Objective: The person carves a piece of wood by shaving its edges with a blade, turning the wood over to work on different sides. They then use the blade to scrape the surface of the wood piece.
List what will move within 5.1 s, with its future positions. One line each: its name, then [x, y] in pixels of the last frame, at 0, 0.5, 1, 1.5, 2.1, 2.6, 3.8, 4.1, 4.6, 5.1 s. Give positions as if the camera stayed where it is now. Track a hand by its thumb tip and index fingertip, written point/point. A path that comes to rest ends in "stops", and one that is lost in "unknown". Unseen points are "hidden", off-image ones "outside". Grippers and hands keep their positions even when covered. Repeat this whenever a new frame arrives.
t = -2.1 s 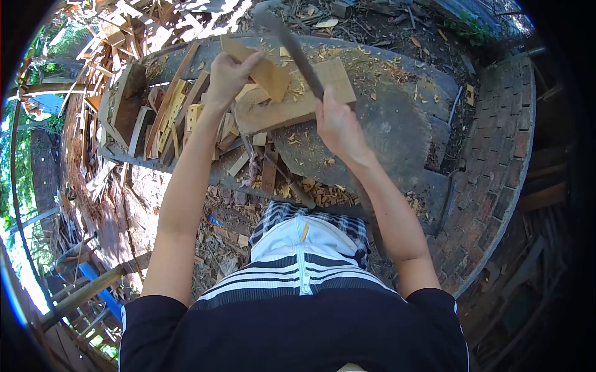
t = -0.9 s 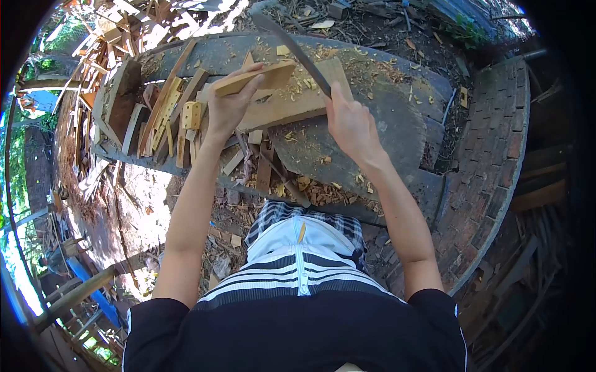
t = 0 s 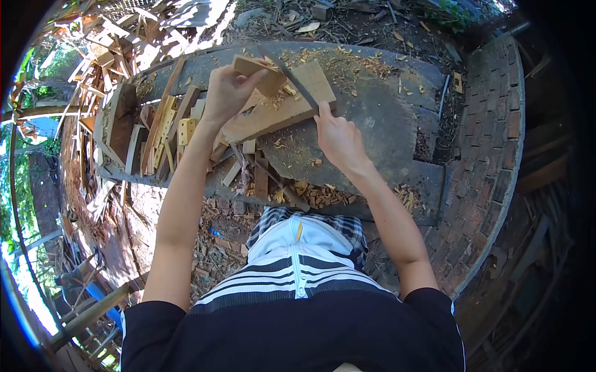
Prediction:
tapered yellow wood piece: [262, 74] [257, 77] [253, 88] [249, 87] [245, 83] [242, 88] [244, 95] [262, 125] [252, 117] [255, 121]
long hooked machete: [293, 80] [298, 76] [298, 60] [288, 64] [297, 86] [297, 72] [304, 40] [340, 71] [308, 95] [299, 106]
thick rectangular wooden block: [281, 105] [281, 105] [281, 105] [281, 105] [281, 105] [276, 96] [278, 95] [295, 117] stops
left hand: [267, 72]/[268, 61] [256, 75]/[259, 66] [252, 91]/[257, 81] [246, 90]/[252, 80] [245, 87]/[250, 78] [217, 71]/[230, 72] [220, 92]/[234, 94] [237, 114]/[242, 112] [254, 117]/[250, 110] [257, 123]/[260, 107]
right hand: [320, 119]/[325, 108] [326, 121]/[329, 107] [325, 112]/[331, 106] [317, 115]/[321, 107] [321, 121]/[327, 115] [326, 111]/[331, 101] [316, 73]/[324, 72] [345, 116]/[349, 116] [335, 134]/[339, 125] [323, 138]/[331, 138]

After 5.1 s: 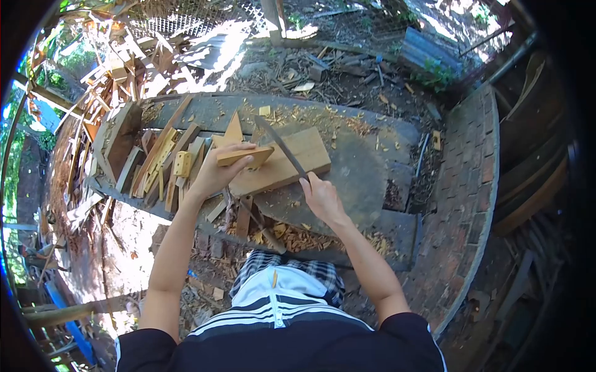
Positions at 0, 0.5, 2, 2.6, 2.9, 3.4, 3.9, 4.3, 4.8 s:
long hooked machete: [286, 151] [290, 149] [281, 137] [287, 148] [285, 149] [285, 149] [281, 143] [284, 151] [284, 152]
left hand: [251, 157]/[255, 145] [251, 166]/[257, 152] [254, 164]/[261, 154] [252, 158]/[257, 147] [251, 155]/[255, 144] [250, 154]/[253, 145] [244, 150]/[245, 144] [238, 156]/[239, 151] [224, 158]/[225, 145]
right hand: [303, 180]/[310, 181] [308, 179]/[315, 180] [308, 177]/[308, 166] [311, 181]/[313, 175] [309, 181]/[310, 174] [309, 182]/[312, 174] [305, 181]/[307, 176] [304, 184]/[309, 178] [305, 186]/[310, 180]

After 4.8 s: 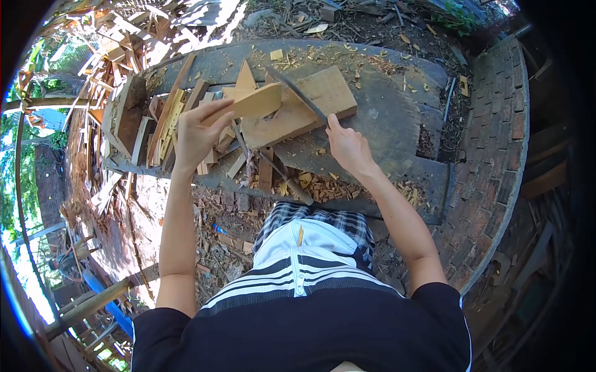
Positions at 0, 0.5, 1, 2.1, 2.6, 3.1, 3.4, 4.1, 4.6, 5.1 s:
tapered yellow wood piece: [254, 102] [274, 97] [276, 98] [272, 101] [263, 102] [273, 100] [264, 102] [271, 98] [286, 98] [287, 101]
long hooked machete: [302, 95] [294, 62] [291, 69] [298, 92] [292, 77] [290, 64] [295, 78] [303, 81] [303, 58] [310, 86]
left hand: [230, 110]/[230, 96] [257, 97]/[246, 101] [263, 106]/[249, 103] [256, 115]/[244, 112] [249, 112]/[236, 109] [262, 110]/[248, 105] [249, 110]/[237, 106] [253, 103]/[243, 105] [275, 108]/[257, 105] [280, 121]/[266, 113]
right hand: [329, 132]/[334, 125] [330, 114]/[332, 106] [326, 119]/[330, 110] [332, 134]/[335, 123] [330, 124]/[327, 108] [324, 117]/[327, 101] [324, 122]/[329, 112] [334, 123]/[335, 112] [341, 117]/[336, 97] [339, 120]/[342, 102]

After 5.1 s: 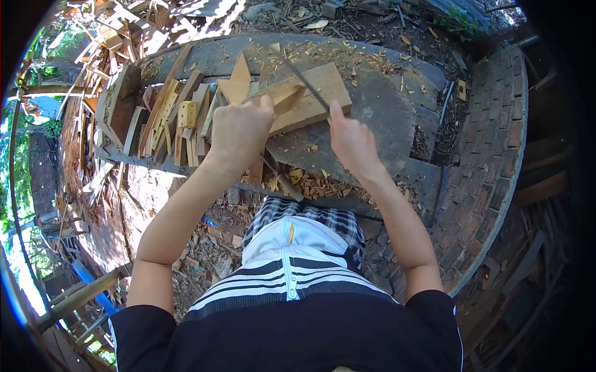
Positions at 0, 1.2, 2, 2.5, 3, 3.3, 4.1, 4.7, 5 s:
tapered yellow wood piece: [280, 96] [289, 106] [267, 99] [277, 100] [282, 102] [279, 102] [288, 108] [266, 106] [264, 111]
long hooked machete: [304, 82] [311, 67] [318, 78] [303, 81] [307, 71] [322, 80] [312, 94] [308, 95] [307, 91]
left hand: [272, 116]/[258, 107] [268, 121]/[265, 109] [250, 112]/[243, 100] [261, 117]/[253, 104] [266, 120]/[258, 110] [262, 119]/[255, 108] [260, 124]/[261, 112] [244, 123]/[240, 112] [246, 133]/[247, 135]
right hand: [332, 117]/[336, 99] [345, 129]/[349, 115] [343, 125]/[347, 116] [341, 125]/[339, 114] [339, 122]/[343, 107] [349, 124]/[354, 115] [346, 132]/[349, 122] [338, 136]/[341, 126] [335, 136]/[340, 121]

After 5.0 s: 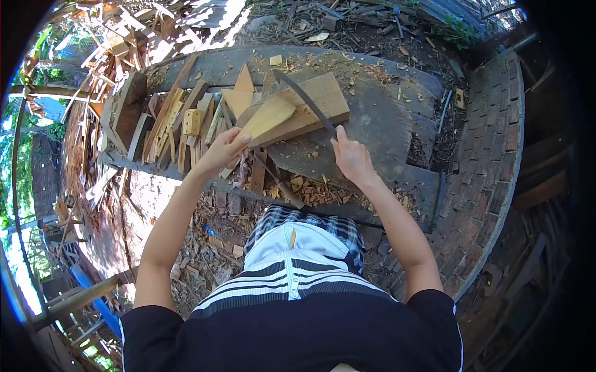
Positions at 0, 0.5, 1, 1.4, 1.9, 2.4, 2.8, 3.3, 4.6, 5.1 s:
tapered yellow wood piece: [266, 118] [265, 129] [271, 121] [265, 111] [281, 100] [285, 104] [285, 107] [281, 106] [286, 114] [255, 116]
long hooked machete: [307, 100] [308, 99] [306, 100] [302, 96] [301, 92] [299, 77] [297, 81] [290, 84] [296, 81] [311, 101]
left hand: [249, 138]/[250, 140] [238, 129]/[262, 136] [260, 141]/[265, 141] [249, 115]/[255, 114] [260, 91]/[251, 95] [266, 102]/[264, 99] [259, 114]/[263, 109] [262, 108]/[259, 103] [260, 129]/[270, 112] [241, 106]/[246, 125]
right hand: [334, 142]/[338, 128] [332, 139]/[340, 135] [334, 139]/[340, 136] [330, 138]/[334, 128] [328, 133]/[332, 120] [329, 130]/[332, 120] [327, 131]/[333, 121] [323, 133]/[326, 118] [335, 131]/[337, 121] [340, 142]/[344, 131]

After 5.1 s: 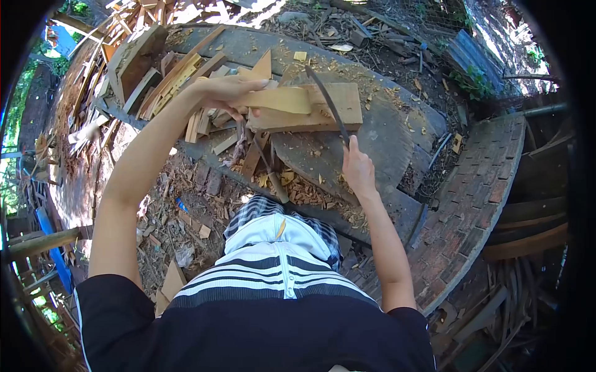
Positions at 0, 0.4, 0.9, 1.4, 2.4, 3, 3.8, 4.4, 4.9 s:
tapered yellow wood piece: [277, 100] [283, 94] [293, 84] [303, 85] [309, 93] [325, 103] hidden hidden [325, 96]
long hooked machete: [330, 103] [329, 101] [332, 106] [332, 109] [317, 85] [325, 101] [326, 99] [328, 96] [336, 87]
left hand: [268, 85]/[264, 106] [260, 111]/[263, 113] [274, 92]/[287, 100] [287, 106]/[299, 108] [284, 94]/[284, 94] [299, 96]/[298, 96] [301, 87]/[302, 86] [300, 88]/[303, 86] [299, 93]/[301, 90]
right hand: [345, 149]/[352, 140] [346, 148]/[352, 140] [346, 149]/[353, 140] [346, 147]/[351, 142] [334, 137]/[340, 128] [332, 139]/[341, 135] [334, 138]/[341, 137] [338, 137]/[345, 135] [341, 137]/[350, 132]

